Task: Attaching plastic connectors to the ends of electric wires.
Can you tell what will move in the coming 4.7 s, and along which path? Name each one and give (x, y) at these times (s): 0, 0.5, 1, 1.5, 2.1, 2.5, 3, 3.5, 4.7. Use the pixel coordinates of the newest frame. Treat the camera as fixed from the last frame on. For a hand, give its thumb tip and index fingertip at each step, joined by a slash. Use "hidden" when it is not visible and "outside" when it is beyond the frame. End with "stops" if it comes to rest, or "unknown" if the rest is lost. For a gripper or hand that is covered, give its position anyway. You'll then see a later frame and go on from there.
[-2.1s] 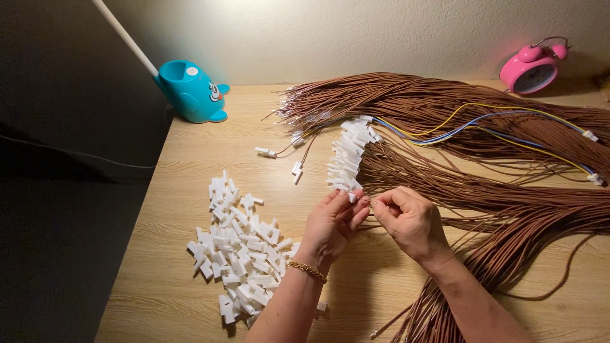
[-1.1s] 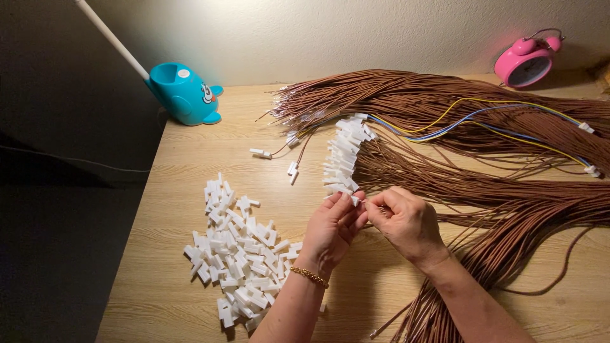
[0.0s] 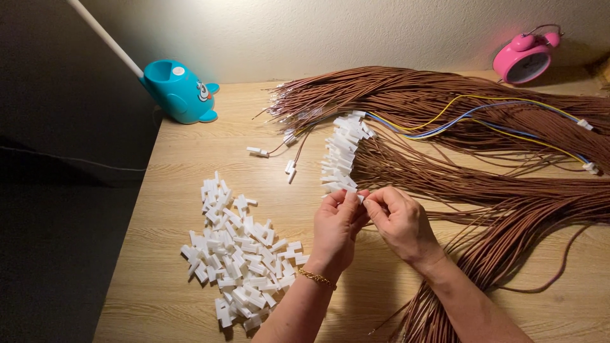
white plastic connector: (356, 197) (341, 224) (341, 224) (341, 224) (341, 224) hidden hidden hidden hidden
brown electric wire: (368, 201) (382, 220) (382, 220) (382, 220) hidden hidden hidden hidden hidden
white plastic connector: hidden hidden hidden (299, 240) (329, 209) (356, 219) (347, 209) (348, 209) (356, 213)
brown electric wire: hidden hidden (392, 314) (389, 228) (377, 206) (375, 215) (377, 215) (377, 214) (375, 219)
left hand: (350, 193)/(354, 192) (271, 195)/(258, 181) (260, 198)/(252, 193) (311, 251)/(309, 230) (331, 218)/(329, 203) (364, 226)/(363, 211) (342, 208)/(338, 195) (341, 206)/(338, 194) (351, 211)/(348, 199)
right hand: (368, 202)/(372, 201) (386, 251)/(387, 238) (398, 309)/(407, 302) (395, 236)/(396, 229) (384, 212)/(383, 207) (376, 220)/(375, 213) (379, 222)/(382, 216) (381, 218)/(386, 215) (377, 223)/(381, 221)

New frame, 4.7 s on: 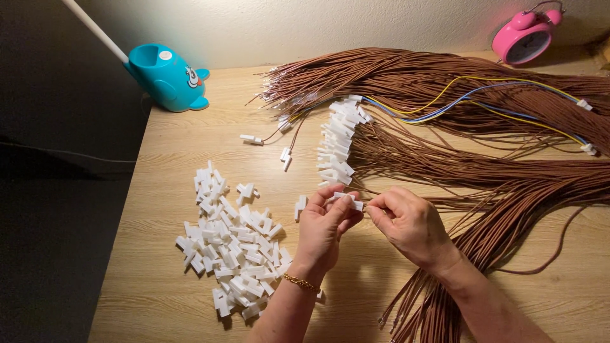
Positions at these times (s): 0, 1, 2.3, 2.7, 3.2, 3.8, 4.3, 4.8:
white plastic connector: (300, 206) hidden (331, 188) (331, 188) (331, 186) (334, 185) (331, 182) (331, 193)
left hand: (343, 199)/(341, 187) (339, 192)/(336, 182) (335, 196)/(329, 175) (325, 187)/(329, 175) (329, 191)/(331, 177) (322, 184)/(334, 174) (327, 187)/(331, 173) (332, 189)/(326, 186)
right hand: (370, 210)/(375, 208) (369, 207)/(372, 204) (368, 194)/(365, 188) (366, 200)/(367, 192) (371, 196)/(371, 189) (371, 198)/(371, 189) (372, 202)/(373, 195) (371, 208)/(376, 204)

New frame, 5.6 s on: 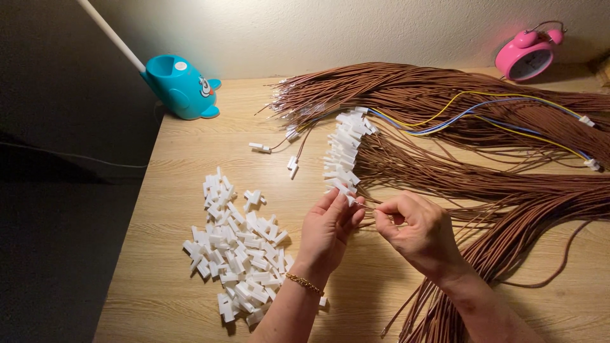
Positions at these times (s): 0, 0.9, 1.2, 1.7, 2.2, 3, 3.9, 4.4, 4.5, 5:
white plastic connector: (345, 192) (356, 201) (355, 199) (358, 194) (344, 223) hidden hidden hidden hidden hidden
brown electric wire: (374, 209) (369, 205) (368, 202) (371, 199) (382, 218) hidden hidden hidden hidden hidden
white plastic connector: hidden hidden hidden hidden hidden (336, 210) (350, 204) (351, 206) (351, 205) (355, 210)
left hand: (341, 195)/(347, 189) (354, 199)/(358, 197) (349, 196)/(351, 195) (352, 193)/(354, 189) (284, 231)/(275, 225) (326, 208)/(331, 195) (347, 211)/(353, 195) (340, 205)/(349, 197) (340, 206)/(349, 196) (344, 208)/(355, 200)
right hand: (379, 214)/(387, 213) (370, 209)/(376, 206) (370, 207)/(374, 204) (372, 202)/(375, 199) (404, 308)/(400, 290) (404, 328)/(416, 322) (387, 209)/(387, 202) (385, 210)/(390, 206) stops

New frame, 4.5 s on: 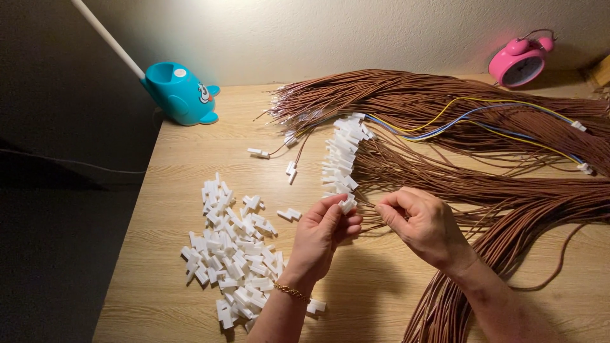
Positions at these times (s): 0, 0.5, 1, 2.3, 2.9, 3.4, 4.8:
left hand: (336, 205)/(345, 196) (340, 208)/(350, 199) (342, 210)/(353, 202) (351, 207)/(355, 207) (350, 204)/(354, 204) (336, 198)/(342, 201) (351, 207)/(356, 205)
right hand: (379, 209)/(385, 207) (380, 208)/(386, 209) (382, 207)/(388, 210) (373, 213)/(379, 218) (372, 213)/(371, 215) (377, 212)/(382, 213) (375, 214)/(378, 215)

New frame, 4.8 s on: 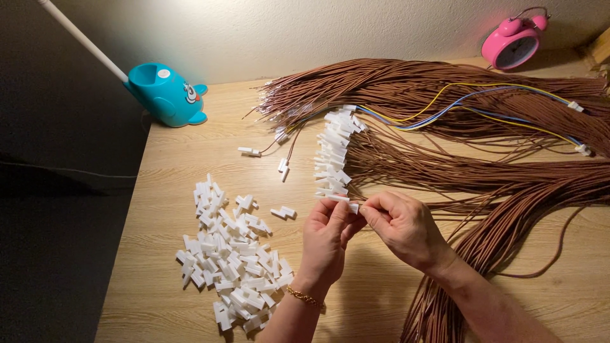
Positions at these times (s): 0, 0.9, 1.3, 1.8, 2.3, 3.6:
white plastic connector: (344, 203) (344, 203) (351, 207) (333, 196) (334, 198) (346, 206)
left hand: (341, 204)/(347, 201) (339, 203)/(345, 203) (344, 201)/(349, 205) (328, 193)/(335, 196) (329, 195)/(339, 196) (342, 205)/(347, 206)

